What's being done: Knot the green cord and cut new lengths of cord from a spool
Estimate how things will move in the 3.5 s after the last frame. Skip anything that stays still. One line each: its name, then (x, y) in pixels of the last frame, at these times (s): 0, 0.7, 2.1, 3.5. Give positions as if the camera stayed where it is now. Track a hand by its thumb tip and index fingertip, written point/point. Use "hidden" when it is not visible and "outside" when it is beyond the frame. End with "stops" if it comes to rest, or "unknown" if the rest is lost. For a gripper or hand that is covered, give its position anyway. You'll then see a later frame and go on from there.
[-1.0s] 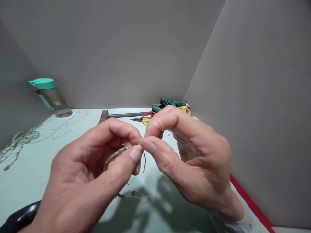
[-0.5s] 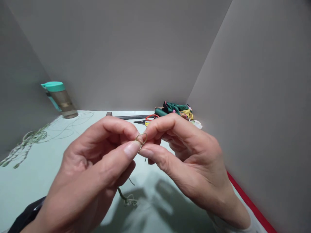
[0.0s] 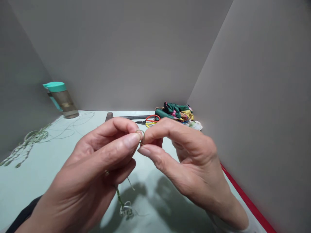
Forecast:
green braided cord: (140, 140) (147, 141) (151, 138) (153, 143)
left hand: (140, 132)/(138, 139) (147, 132)/(143, 143) (147, 139)/(142, 137) (150, 140)/(146, 139)
right hand: (140, 146)/(142, 154) (156, 133)/(151, 138) (162, 133)/(152, 141) (152, 147)/(159, 149)

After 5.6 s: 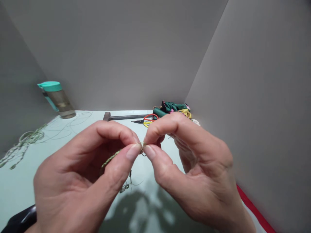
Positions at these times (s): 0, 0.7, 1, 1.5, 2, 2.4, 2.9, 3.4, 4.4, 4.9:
green braided cord: (141, 149) (140, 147) (137, 146) (137, 150) (139, 153) (135, 156) (135, 150) (139, 144) (140, 141) (141, 139)
right hand: (148, 147)/(150, 156) (155, 144)/(153, 150) (157, 146)/(155, 155) (150, 149)/(153, 157) (148, 149)/(153, 153) (133, 153)/(140, 154) (141, 144)/(143, 150) (141, 142)/(144, 151) (144, 139)/(144, 149) (149, 137)/(141, 141)

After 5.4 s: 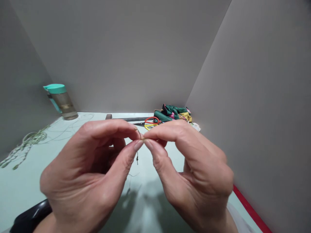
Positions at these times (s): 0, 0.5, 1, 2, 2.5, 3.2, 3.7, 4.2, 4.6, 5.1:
green braided cord: (143, 140) (145, 141) (145, 140) (141, 145) (141, 142) (142, 142) (142, 143) (143, 142) (143, 142) (142, 146)
left hand: (139, 142)/(135, 133) (138, 143)/(145, 139) (141, 142)/(142, 136) (141, 139)/(142, 147) (141, 137)/(140, 143) (142, 138)/(142, 144) (142, 138)/(143, 146) (146, 138)/(143, 144) (146, 141)/(143, 146) (145, 141)/(143, 151)
right hand: (151, 143)/(144, 145) (153, 142)/(147, 142) (154, 139)/(150, 140) (150, 143)/(140, 145) (148, 145)/(143, 145) (148, 145)/(145, 140) (157, 144)/(148, 144) (154, 139)/(145, 135) (152, 143)/(143, 138) (160, 146)/(151, 143)

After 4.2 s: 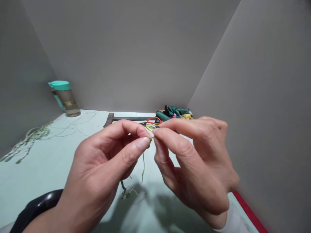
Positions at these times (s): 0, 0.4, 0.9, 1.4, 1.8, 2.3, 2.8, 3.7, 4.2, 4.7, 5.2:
left hand: (154, 134)/(150, 141) (154, 137)/(151, 143) (153, 137)/(150, 147) (151, 135)/(150, 141) (151, 133)/(149, 142) (153, 136)/(150, 145) (152, 133)/(150, 139) (148, 143)/(151, 143) (147, 142)/(154, 141) (143, 143)/(150, 141) (147, 139)/(149, 138)
right hand: (161, 136)/(153, 132) (160, 140)/(151, 135) (167, 143)/(160, 139) (156, 153)/(151, 148) (159, 149)/(152, 145) (159, 145)/(153, 143) (157, 143)/(157, 144) (159, 141)/(157, 136) (162, 141)/(167, 126) (153, 143)/(169, 129) (149, 147)/(169, 136)

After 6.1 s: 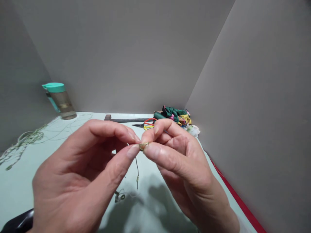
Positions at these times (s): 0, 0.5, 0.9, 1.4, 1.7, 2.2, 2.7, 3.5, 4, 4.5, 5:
green braided cord: (142, 147) (141, 146) (141, 144) (139, 147) (137, 146) (137, 144) (135, 141) (139, 143) (139, 146) (138, 151) (137, 150)
right hand: (143, 152)/(156, 141) (142, 146)/(158, 137) (136, 146)/(154, 137) (140, 150)/(158, 137) (134, 160)/(159, 138) (143, 142)/(158, 136) (132, 146)/(151, 130) (139, 145)/(162, 118) (141, 146)/(161, 130) (143, 152)/(155, 144) unknown

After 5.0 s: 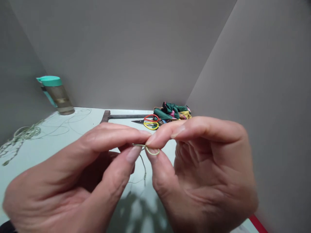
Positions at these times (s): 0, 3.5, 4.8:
left hand: (133, 145)/(133, 136) (145, 139)/(145, 144) (147, 137)/(145, 143)

